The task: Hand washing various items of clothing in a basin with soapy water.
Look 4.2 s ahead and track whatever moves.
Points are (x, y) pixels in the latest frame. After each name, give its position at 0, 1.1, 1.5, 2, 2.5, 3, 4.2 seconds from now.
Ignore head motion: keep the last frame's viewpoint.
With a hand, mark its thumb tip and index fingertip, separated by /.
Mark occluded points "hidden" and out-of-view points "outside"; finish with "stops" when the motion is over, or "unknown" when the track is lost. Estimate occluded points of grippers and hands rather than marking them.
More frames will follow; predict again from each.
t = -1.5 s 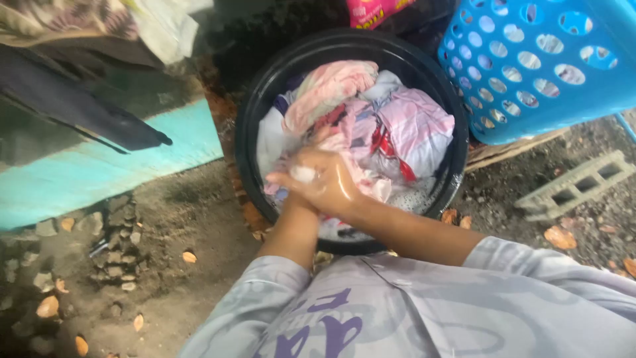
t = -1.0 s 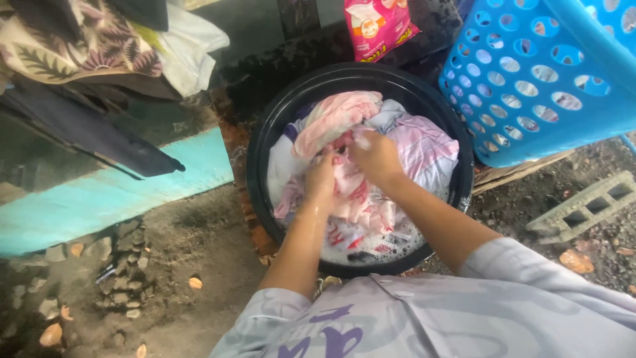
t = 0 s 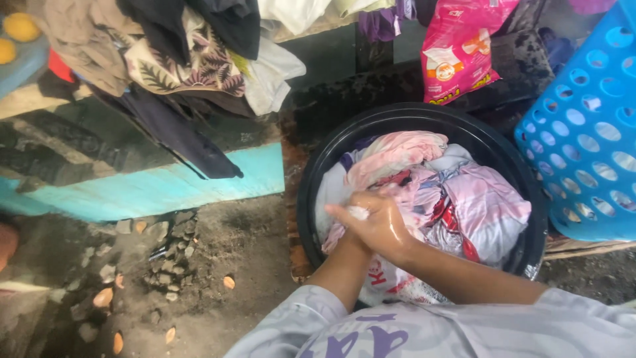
pale pink garment with red print: (370, 217) (421, 228) (426, 251) (398, 242) (392, 224) (394, 248) (408, 216)
left hand: (381, 183)/(389, 172) (388, 168)/(395, 168) (394, 198)/(404, 199) (390, 239)/(393, 229) (391, 211)/(396, 211) (396, 208)/(384, 205) (385, 146)/(389, 153)
right hand: (332, 211)/(344, 212) (407, 193)/(411, 209) (401, 202)/(397, 197) (400, 231)/(411, 212) (338, 220)/(353, 229) (391, 206)/(398, 215) (401, 150)/(412, 156)

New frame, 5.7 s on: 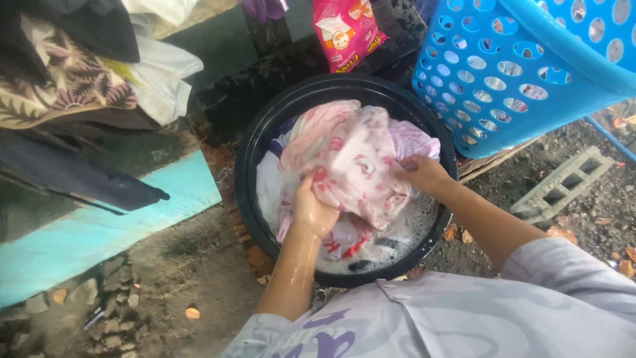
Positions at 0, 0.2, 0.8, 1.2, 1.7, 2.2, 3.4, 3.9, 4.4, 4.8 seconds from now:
pale pink garment with red print: (360, 171) (350, 175) (331, 179) (338, 218) (337, 206) (348, 197) (346, 208) (342, 217) (351, 206) (363, 169)
left hand: (316, 167)/(332, 160) (310, 161)/(343, 158) (341, 169)/(343, 167) (327, 189)/(325, 183) (341, 229)/(333, 231) (342, 191)/(343, 197) (312, 191)/(290, 202) (334, 226)/(331, 225) (360, 210)/(348, 164) (316, 187)/(316, 170)
right hand: (391, 175)/(403, 165) (384, 154)/(383, 162) (288, 211)/(316, 219) (318, 191)/(335, 182) (364, 230)/(375, 228) (293, 214)/(300, 210) (421, 183)/(421, 161) (371, 233)/(377, 223) (330, 193)/(326, 185) (386, 135)/(396, 112)

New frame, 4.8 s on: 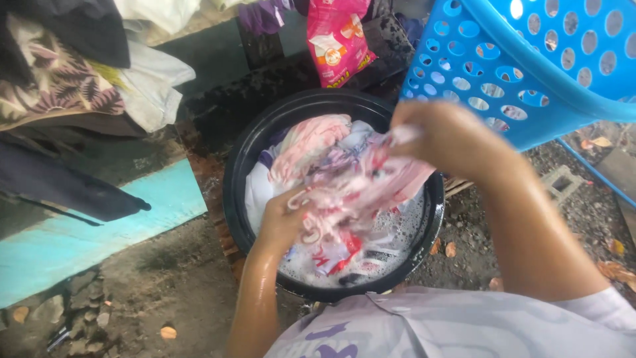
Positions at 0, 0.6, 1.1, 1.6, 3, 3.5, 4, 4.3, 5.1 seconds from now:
pale pink garment with red print: (363, 189) (340, 234) (328, 180) (343, 188) (319, 199) (327, 180) (330, 189) (405, 110) hidden
left hand: (316, 204)/(315, 188) (332, 240)/(327, 239) (370, 205)/(369, 191) (336, 186)/(314, 170) (289, 172)/(316, 169) (307, 164)/(328, 158) (357, 197)/(353, 183) (358, 183)/(341, 172) (343, 240)/(340, 238)
right hand: (387, 158)/(396, 137) (351, 247)/(349, 234) (324, 161)/(325, 156) (380, 179)/(379, 169) (332, 170)/(313, 171) (311, 172)/(317, 165) (320, 194)/(326, 194) (389, 98)/(399, 108) (347, 156)/(344, 152)

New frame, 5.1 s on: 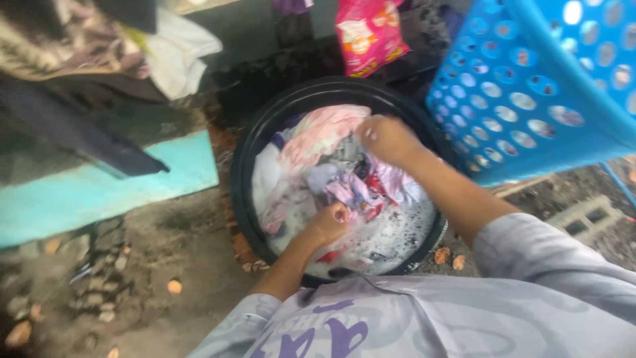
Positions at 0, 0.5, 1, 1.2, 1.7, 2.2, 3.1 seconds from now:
grey Mickey Mouse print garment: (348, 153) (347, 157) (355, 106) (316, 129) (352, 157) (367, 191) (363, 172)
left hand: (347, 220)/(344, 218) (333, 197)/(328, 188) (319, 129)/(319, 125) (312, 111)/(333, 103) (332, 107)/(340, 116) (337, 196)/(337, 188) (339, 178)/(327, 179)
right hand: (363, 135)/(361, 131) (340, 148)/(344, 149) (409, 16)/(380, 23) (297, 113)/(298, 117) (355, 121)/(362, 108) (396, 207)/(396, 200) (380, 142)/(382, 117)

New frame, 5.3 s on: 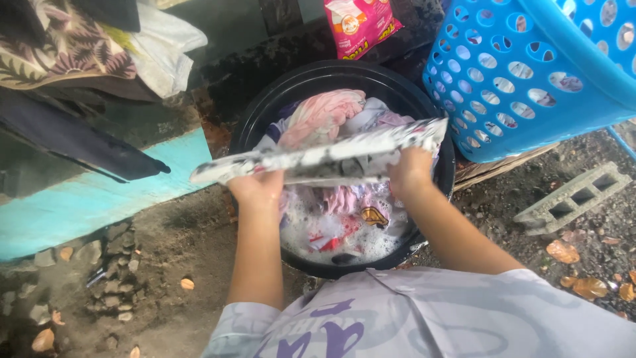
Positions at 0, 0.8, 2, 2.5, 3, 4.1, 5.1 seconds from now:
grey Mickey Mouse print garment: (328, 159) (371, 152) (355, 155) (336, 178) (341, 181) (359, 172) (323, 157)
left hand: (214, 161)/(247, 145) (292, 163)/(303, 178) (285, 153)/(298, 144) (304, 160)/(327, 143) (264, 149)/(269, 145) (360, 194)/(334, 164) (311, 147)/(314, 147)
right hand: (384, 174)/(399, 162) (422, 146)/(421, 149) (414, 128)/(391, 127) (364, 154)/(342, 164) (408, 161)/(401, 143) (367, 190)/(374, 164) (304, 149)/(314, 154)

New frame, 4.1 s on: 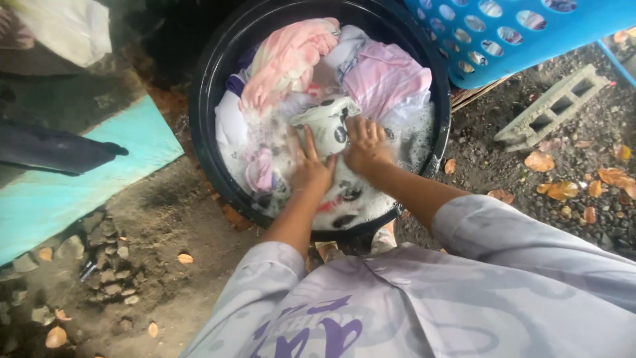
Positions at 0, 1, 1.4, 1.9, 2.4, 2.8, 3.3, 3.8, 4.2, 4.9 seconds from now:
grey Mickey Mouse print garment: (332, 127) (284, 120) (291, 137) (323, 126) (387, 124) (360, 133) (354, 169) (366, 162) (343, 175) (356, 150)
left hand: (337, 152)/(302, 122) (269, 107)/(275, 106) (238, 99)/(251, 93) (299, 93)/(315, 87) (349, 137)/(371, 151) (329, 136)/(307, 99) (339, 185)/(344, 163) (321, 166)/(318, 170) (306, 144)/(288, 135) (337, 122)/(331, 108)
right hand: (344, 147)/(349, 115) (251, 117)/(267, 121) (288, 155)/(292, 125) (272, 135)/(274, 137) (427, 13)/(448, 16) (430, 136)/(433, 109) (363, 185)/(377, 178) (394, 103)/(387, 113) (390, 123)/(391, 105) (357, 127)/(359, 140)

